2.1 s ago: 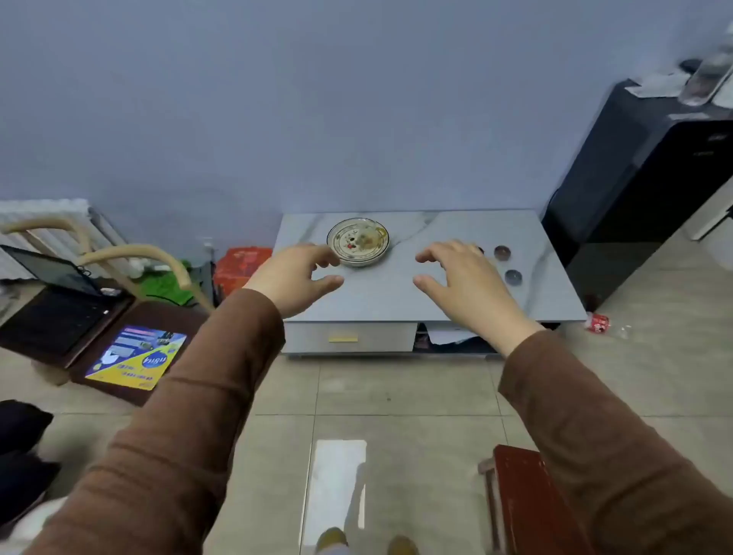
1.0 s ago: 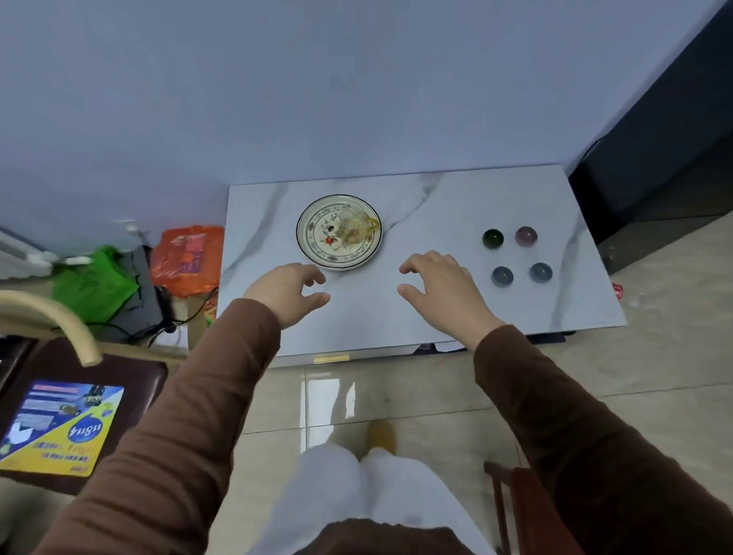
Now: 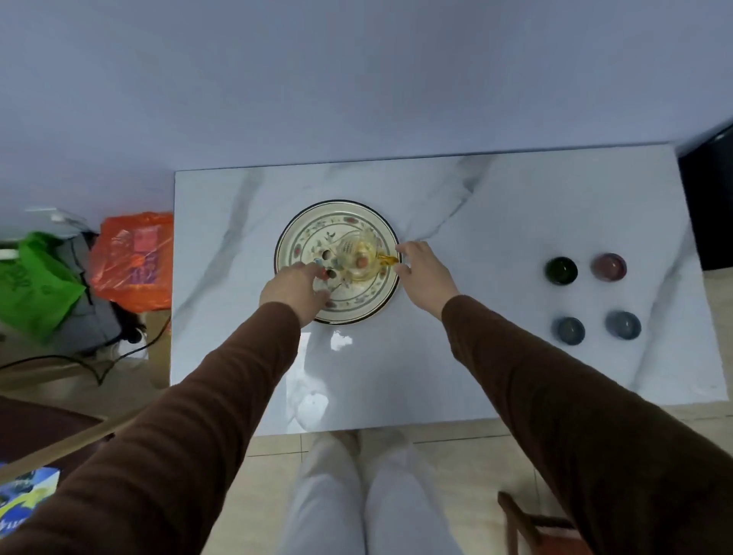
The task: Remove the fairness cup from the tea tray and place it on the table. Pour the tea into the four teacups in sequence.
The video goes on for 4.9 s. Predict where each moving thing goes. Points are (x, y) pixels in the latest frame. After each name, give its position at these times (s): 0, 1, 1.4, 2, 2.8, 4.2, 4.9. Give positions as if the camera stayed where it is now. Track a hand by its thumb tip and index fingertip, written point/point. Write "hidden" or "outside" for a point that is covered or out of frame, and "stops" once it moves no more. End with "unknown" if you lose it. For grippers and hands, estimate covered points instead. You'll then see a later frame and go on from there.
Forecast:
glass fairness cup with yellow handle: (360, 256) (423, 295) (573, 371) (677, 352) outside (629, 252) (626, 257)
left hand: (326, 290)/(324, 275) (377, 306)/(374, 288) (519, 380)/(512, 356) (618, 365)/(606, 337) (686, 368)/(665, 344) (569, 286)/(559, 255) (567, 283)/(550, 254)
right hand: (400, 263)/(399, 251) (462, 306)/(453, 318) (631, 403)/(612, 412) outside/(728, 393) outside (678, 250)/(665, 252) (651, 255)/(651, 255)

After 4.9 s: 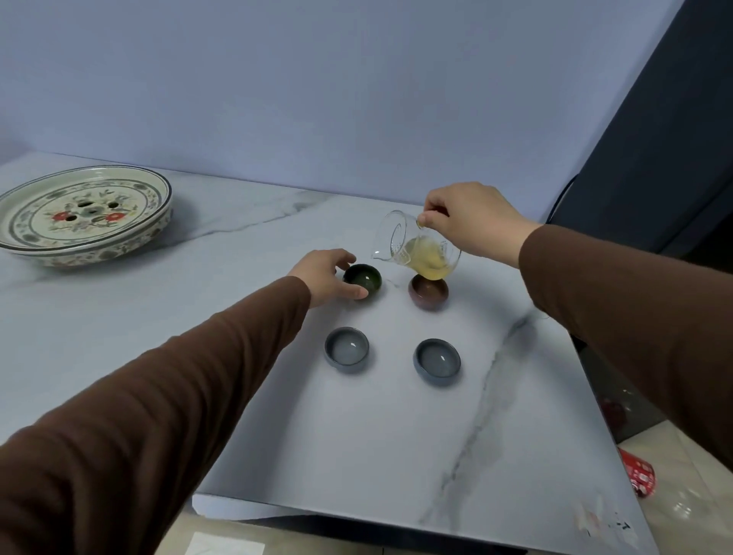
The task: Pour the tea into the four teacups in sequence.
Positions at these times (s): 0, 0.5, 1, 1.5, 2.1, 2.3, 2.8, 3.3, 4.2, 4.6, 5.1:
glass fairness cup with yellow handle: (420, 246) (410, 246) (405, 248) (408, 250) (414, 252) (414, 251) (409, 243) (408, 240) (410, 240) (427, 255) (411, 312)
left hand: (365, 291)/(354, 260) (366, 294)/(358, 265) (367, 293)/(359, 265) (366, 293)/(361, 265) (366, 294)/(358, 264) (366, 294)/(359, 264) (367, 294)/(359, 264) (367, 294)/(358, 264) (366, 294)/(357, 262) (356, 301)/(346, 262) (348, 369)/(339, 319)
right hand: (421, 212)/(431, 223) (406, 213)/(416, 223) (401, 213)/(415, 224) (391, 221)/(415, 221) (395, 229)/(421, 225) (395, 229)/(420, 224) (390, 225)/(416, 216) (387, 223)/(413, 212) (390, 219)/(416, 212) (422, 222)/(448, 233) (398, 287)/(430, 286)

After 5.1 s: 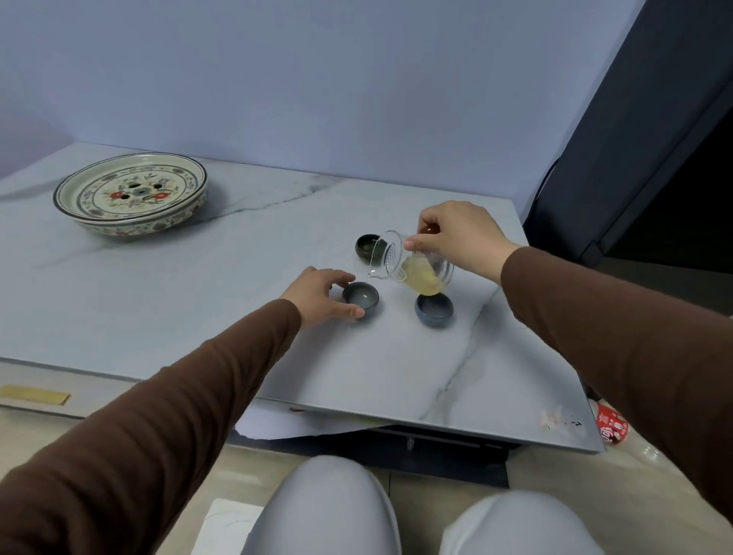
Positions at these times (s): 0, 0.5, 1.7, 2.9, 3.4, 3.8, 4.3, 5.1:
glass fairness cup with yellow handle: (412, 262) (409, 264) (398, 256) (470, 240) (492, 228) (481, 227) (474, 220) (462, 214)
left hand: (363, 312)/(354, 277) (367, 313)/(359, 281) (368, 313)/(360, 282) (401, 277)/(391, 238) (434, 265)/(424, 233) (435, 265)/(428, 242) stops
right hand: (402, 242)/(427, 242) (393, 248)/(417, 242) (379, 241)/(400, 229) (469, 211)/(490, 223) (483, 210)/(508, 215) (471, 213)/(490, 210) (465, 207)/(484, 201) (455, 203)/(471, 194)

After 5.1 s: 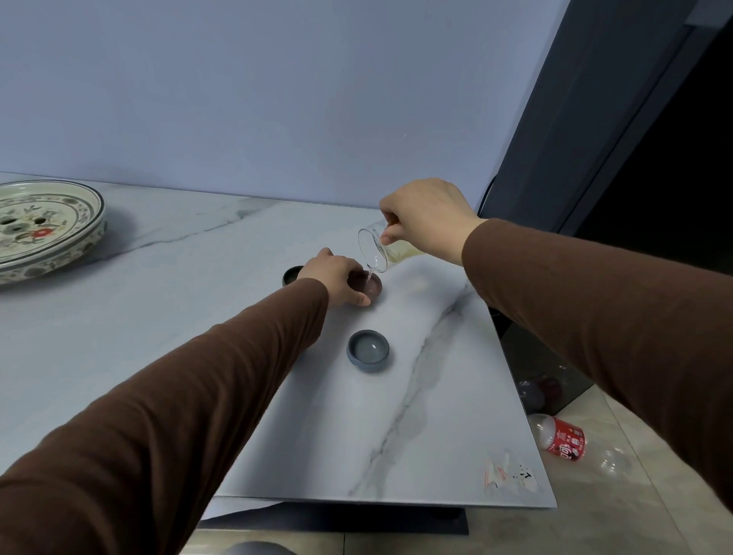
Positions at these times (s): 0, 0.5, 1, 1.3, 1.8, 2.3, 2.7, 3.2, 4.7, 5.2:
glass fairness cup with yellow handle: (391, 245) (388, 241) (386, 241) (400, 246) (426, 280) (420, 319) (411, 320) (392, 319) (379, 308) (395, 318)
left hand: (371, 299)/(364, 272) (371, 299)/(363, 271) (372, 300)/(363, 270) (371, 300)/(362, 271) (364, 310)/(358, 284) (375, 367)/(362, 329) stops
right hand: (382, 232)/(398, 222) (382, 228)/(396, 217) (381, 228)/(396, 217) (389, 233)/(412, 226) (417, 257)/(445, 265) (412, 303)/(441, 298) (403, 308)/(427, 298) (392, 308)/(410, 295) (383, 291)/(399, 279) (391, 306)/(413, 293)

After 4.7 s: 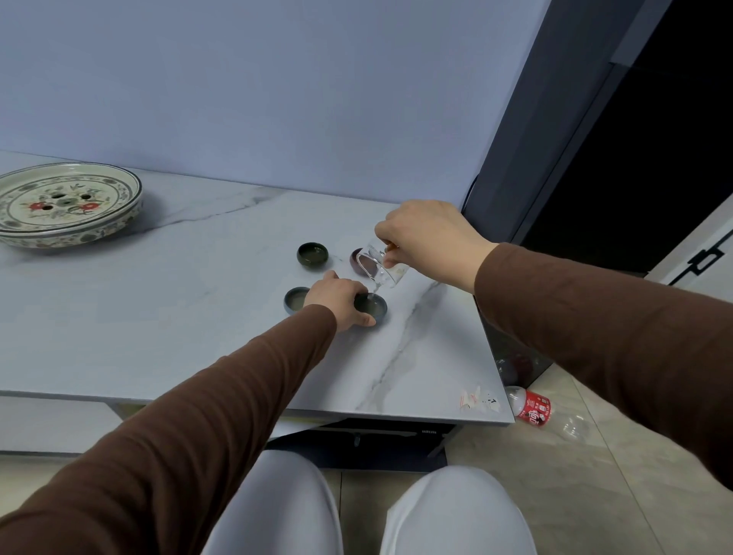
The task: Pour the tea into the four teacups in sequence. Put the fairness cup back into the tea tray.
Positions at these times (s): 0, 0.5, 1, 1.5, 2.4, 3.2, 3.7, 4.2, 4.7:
glass fairness cup with yellow handle: (383, 263) (394, 272) (423, 291) (415, 273) (361, 213) (205, 36) (1, 3) outside (27, 126)
left hand: (374, 318)/(363, 296) (375, 318)/(364, 295) (376, 319)/(365, 288) (356, 295)/(353, 266) (316, 239)/(312, 227) (124, 101)/(128, 103) outside outside outside
right hand: (386, 251)/(399, 242) (392, 262)/(409, 253) (414, 273)/(437, 278) (422, 249)/(438, 265) (376, 198)/(389, 211) (243, 29)/(267, 57) (45, 1)/(62, 17) outside (54, 133)/(42, 128)

